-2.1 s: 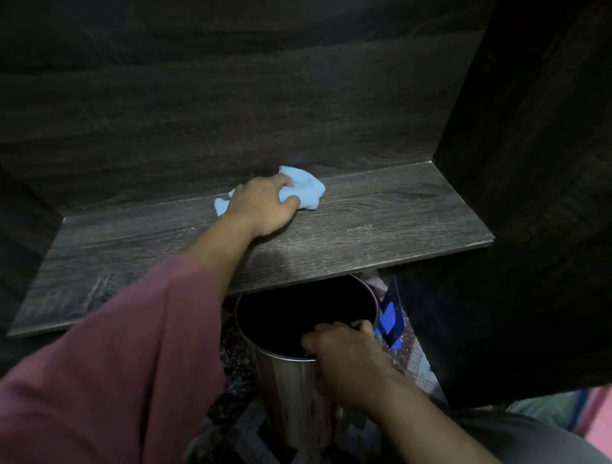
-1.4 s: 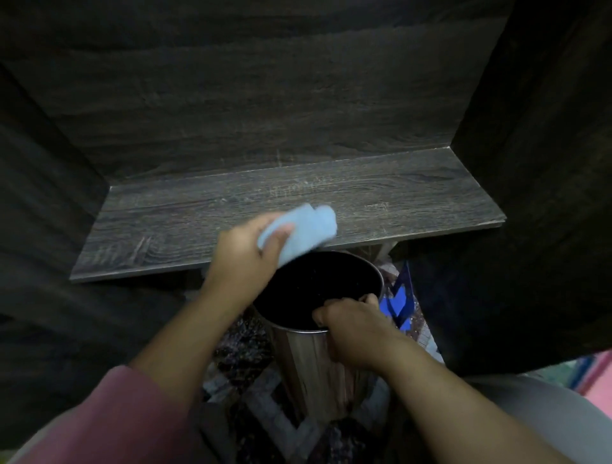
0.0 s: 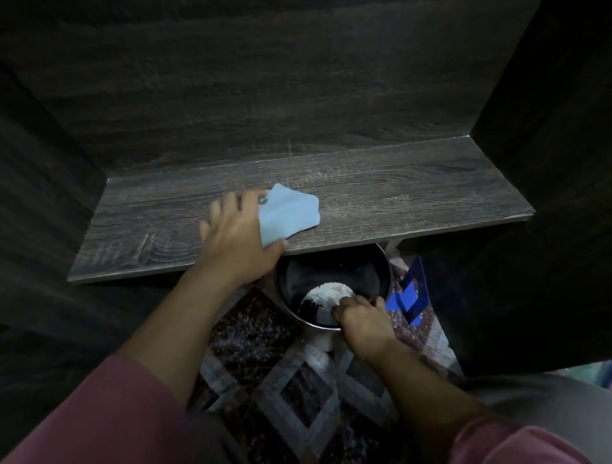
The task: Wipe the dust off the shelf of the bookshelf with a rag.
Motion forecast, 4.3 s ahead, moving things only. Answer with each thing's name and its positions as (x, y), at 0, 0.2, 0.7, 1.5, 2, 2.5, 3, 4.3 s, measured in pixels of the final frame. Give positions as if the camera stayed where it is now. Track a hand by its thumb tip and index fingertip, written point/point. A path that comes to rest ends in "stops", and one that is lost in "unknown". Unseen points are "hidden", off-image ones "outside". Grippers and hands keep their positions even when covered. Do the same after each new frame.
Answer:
light blue rag: (282, 214) (281, 215) (290, 192) (328, 220) (386, 258) hidden hidden hidden
left hand: (286, 240)/(264, 195) (264, 252)/(249, 219) (256, 217)/(255, 196) (297, 249)/(305, 214) (352, 277)/(343, 234) outside unknown
right hand: (347, 318)/(336, 312) (348, 322)/(336, 316) (356, 300)/(354, 283) (348, 249)/(321, 205) (412, 259)/(401, 232) outside unknown

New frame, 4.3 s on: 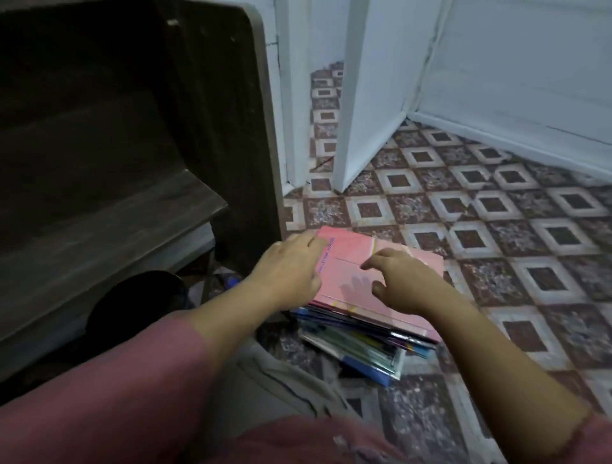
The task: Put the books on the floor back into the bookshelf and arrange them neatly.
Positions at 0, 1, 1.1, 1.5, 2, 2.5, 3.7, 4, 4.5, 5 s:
pink books: (371, 279) (372, 276) (371, 276) (373, 282) (381, 268) (374, 256) (54, 290) (55, 290) (73, 277) (73, 277)
left hand: (316, 271)/(326, 236) (315, 311)/(312, 272) (314, 311)/(312, 271) (302, 307)/(316, 264) (320, 269)/(335, 248) (293, 248)/(313, 234) outside (9, 368)/outside (146, 285)/(124, 254) (333, 291)/(326, 261)
right hand: (373, 283)/(360, 264) (357, 326)/(366, 278) (357, 325)/(366, 278) (357, 324)/(369, 286) (380, 289)/(368, 265) (328, 261)/(331, 237) (62, 302)/(30, 287) (75, 315)/(36, 286) (163, 274)/(161, 252) (364, 308)/(360, 281)

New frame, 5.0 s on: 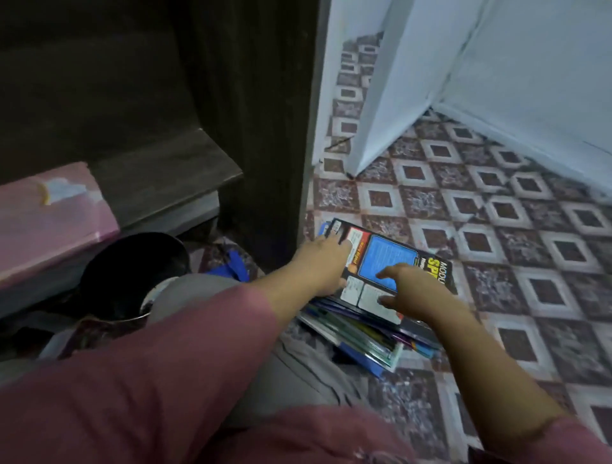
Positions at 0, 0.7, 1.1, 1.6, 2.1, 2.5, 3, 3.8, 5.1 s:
black Modul SPM books: (384, 270) (384, 269) (383, 269) (384, 266) (404, 247) (334, 241) outside outside (134, 209)
left hand: (349, 279)/(344, 248) (319, 298)/(328, 269) (320, 296)/(329, 273) (318, 279)/(329, 273) (341, 250)/(351, 233) (290, 226)/(291, 219) outside (7, 303)/outside (332, 294)/(344, 278)
right hand: (377, 300)/(375, 273) (377, 325)/(372, 278) (383, 320)/(371, 275) (373, 322)/(375, 278) (414, 243)/(394, 231) (334, 210)/(332, 196) (72, 114)/(40, 101) (70, 271)/(28, 210) (366, 333)/(380, 279)

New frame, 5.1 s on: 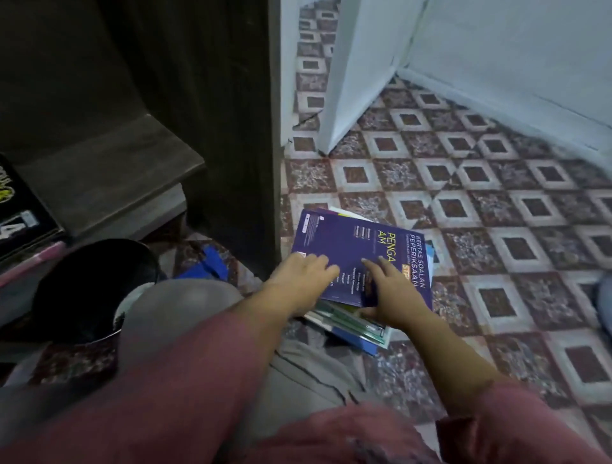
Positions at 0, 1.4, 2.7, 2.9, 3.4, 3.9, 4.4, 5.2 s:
purple Pengajian Am books: (361, 256) (362, 261) (366, 249) (370, 248) (341, 219) (19, 166) outside outside
left hand: (318, 282)/(330, 264) (288, 269)/(300, 259) (294, 273)/(308, 252) (308, 272)/(321, 243) (305, 213)/(298, 185) outside outside (20, 310)/outside
right hand: (357, 316)/(365, 260) (364, 328)/(378, 291) (367, 285)/(365, 265) (381, 264)/(370, 246) (339, 204)/(344, 190) outside outside (82, 256)/(60, 216)

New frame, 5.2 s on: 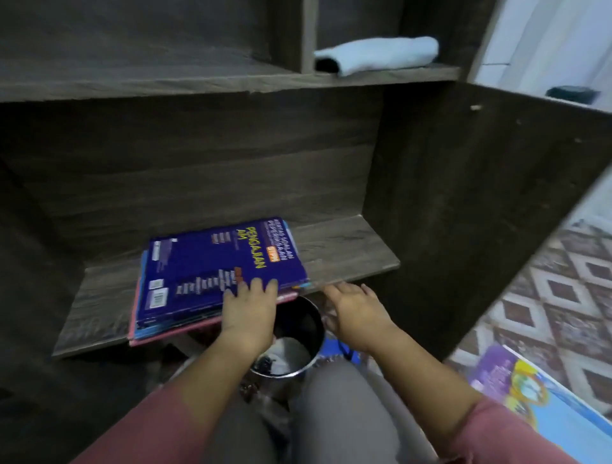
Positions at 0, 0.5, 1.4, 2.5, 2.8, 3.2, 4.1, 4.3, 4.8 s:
light blue and purple books: (545, 402) (545, 402) outside outside outside outside (214, 268) (212, 262) (218, 259)
left hand: (271, 335)/(269, 279) (509, 398)/(505, 368) (482, 402)/(504, 366) (487, 415)/(500, 384) (523, 391)/(557, 345) (536, 354)/(534, 345) (186, 322)/(203, 295) (197, 313)/(204, 274) (210, 291)/(207, 269)
right hand: (322, 314)/(317, 279) outside/(565, 446) (595, 458)/(577, 417) outside/(557, 427) outside outside/(598, 351) (263, 291)/(234, 274) (250, 293)/(236, 264) (253, 304)/(241, 264)

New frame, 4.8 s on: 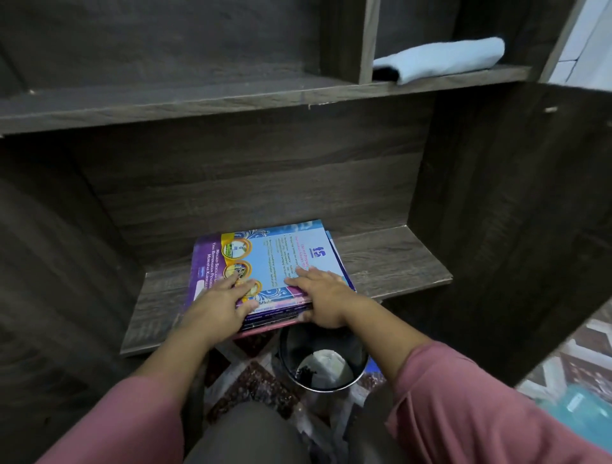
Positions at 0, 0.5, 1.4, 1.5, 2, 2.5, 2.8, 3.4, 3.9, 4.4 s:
light blue and purple books: (268, 268) (262, 286) stops
teal Strategi book: (583, 413) (583, 413) outside outside outside outside (363, 248) (268, 258) (262, 259) (201, 247)
left hand: (256, 299)/(253, 277) (444, 313)/(446, 300) (556, 458)/(560, 440) (555, 458)/(560, 440) (576, 456)/(579, 423) (527, 368)/(542, 357) (311, 244)/(340, 215) (266, 295)/(250, 263) (282, 289)/(279, 260) (202, 261)/(204, 235)
right hand: (297, 314)/(286, 273) (507, 371)/(495, 342) outside outside outside outside/(578, 350) (404, 244)/(383, 209) (307, 286)/(298, 258) (311, 277)/(304, 258) (273, 274)/(269, 240)

